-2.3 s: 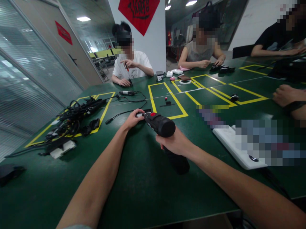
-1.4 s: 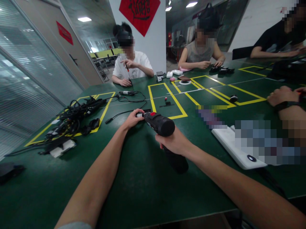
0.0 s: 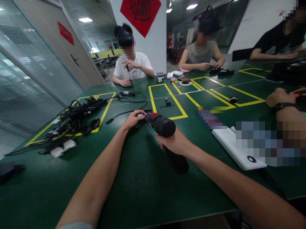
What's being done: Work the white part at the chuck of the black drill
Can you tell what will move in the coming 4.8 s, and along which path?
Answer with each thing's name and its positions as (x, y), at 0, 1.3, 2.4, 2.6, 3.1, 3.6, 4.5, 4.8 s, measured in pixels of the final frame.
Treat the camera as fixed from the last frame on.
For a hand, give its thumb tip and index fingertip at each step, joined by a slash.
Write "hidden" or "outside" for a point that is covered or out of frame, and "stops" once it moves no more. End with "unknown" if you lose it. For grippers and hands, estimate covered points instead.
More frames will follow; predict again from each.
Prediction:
right hand: (158, 140)/(156, 132) (157, 139)/(156, 130) (157, 139)/(156, 131) (157, 139)/(156, 131) (157, 138)/(157, 132) (157, 138)/(157, 134) (157, 138)/(159, 137) (158, 138)/(159, 137)

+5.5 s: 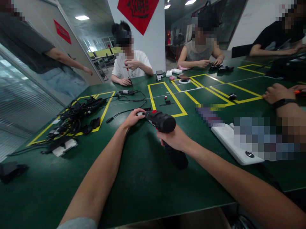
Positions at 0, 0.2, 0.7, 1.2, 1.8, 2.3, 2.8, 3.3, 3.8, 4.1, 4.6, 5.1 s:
right hand: (157, 136)/(158, 134) (157, 136)/(158, 135) (157, 136)/(157, 130) stops

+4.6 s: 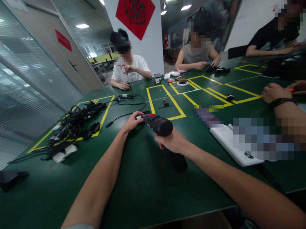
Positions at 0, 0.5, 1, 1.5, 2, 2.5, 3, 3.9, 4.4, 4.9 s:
right hand: (156, 140)/(154, 132) (156, 140)/(154, 132) (156, 139)/(155, 132) (156, 140)/(155, 132) (155, 139)/(155, 132) (156, 138)/(157, 136) (156, 139)/(157, 137) stops

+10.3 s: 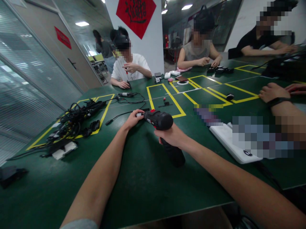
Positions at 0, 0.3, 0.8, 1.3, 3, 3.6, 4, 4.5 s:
right hand: (156, 135)/(157, 136) (156, 135)/(157, 136) (156, 135)/(157, 136) (156, 135)/(156, 136) (151, 138)/(153, 132) (153, 138)/(157, 140) stops

